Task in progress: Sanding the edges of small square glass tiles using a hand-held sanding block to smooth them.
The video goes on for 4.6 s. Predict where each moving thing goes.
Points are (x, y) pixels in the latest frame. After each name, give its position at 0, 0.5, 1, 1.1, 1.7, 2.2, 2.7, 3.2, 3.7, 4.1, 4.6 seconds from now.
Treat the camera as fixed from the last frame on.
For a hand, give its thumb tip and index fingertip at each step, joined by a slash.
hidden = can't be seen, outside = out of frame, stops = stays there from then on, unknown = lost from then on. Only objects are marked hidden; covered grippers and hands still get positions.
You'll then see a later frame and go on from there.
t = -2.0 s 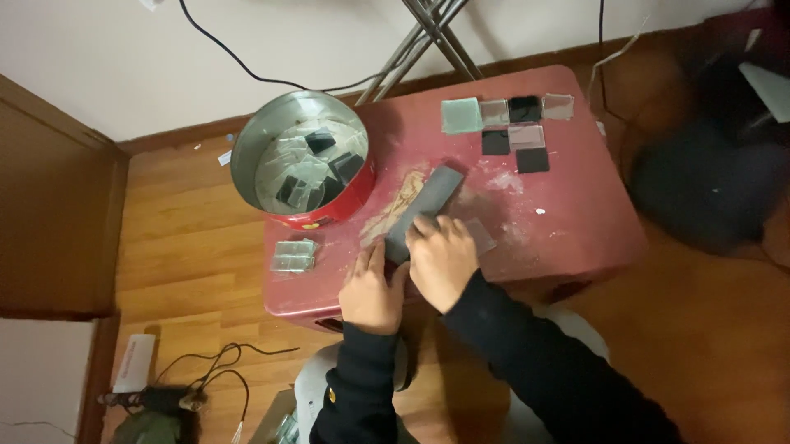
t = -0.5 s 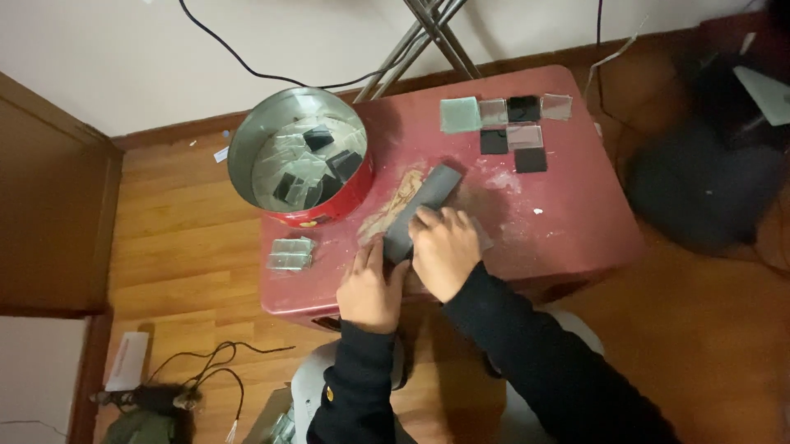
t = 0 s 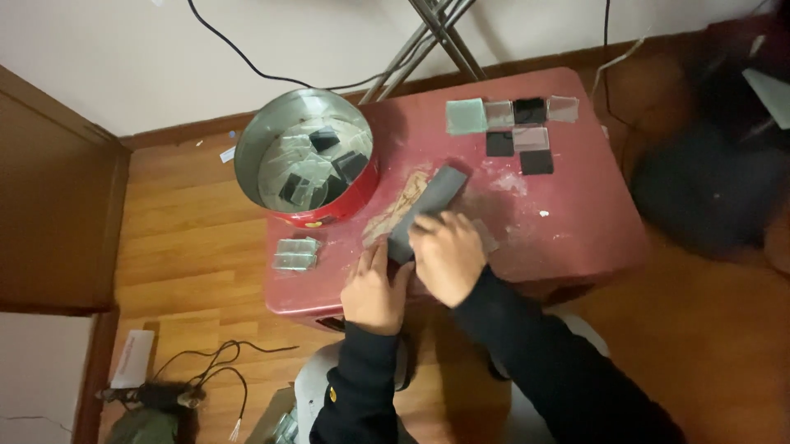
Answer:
small clear square glass tile: (426, 223) (432, 217) (440, 219) (439, 219) (424, 216) (433, 205) (433, 207) (426, 221) (433, 210) (433, 209) (421, 228)
right hand: (411, 241)/(414, 240) (426, 232)/(423, 228) (444, 228)/(430, 220) (441, 231)/(429, 223) (420, 230)/(415, 220) (430, 216)/(431, 205) (430, 219)/(435, 208) (422, 240)/(415, 229) (424, 228)/(422, 220) (427, 224)/(426, 214) (413, 245)/(409, 236)

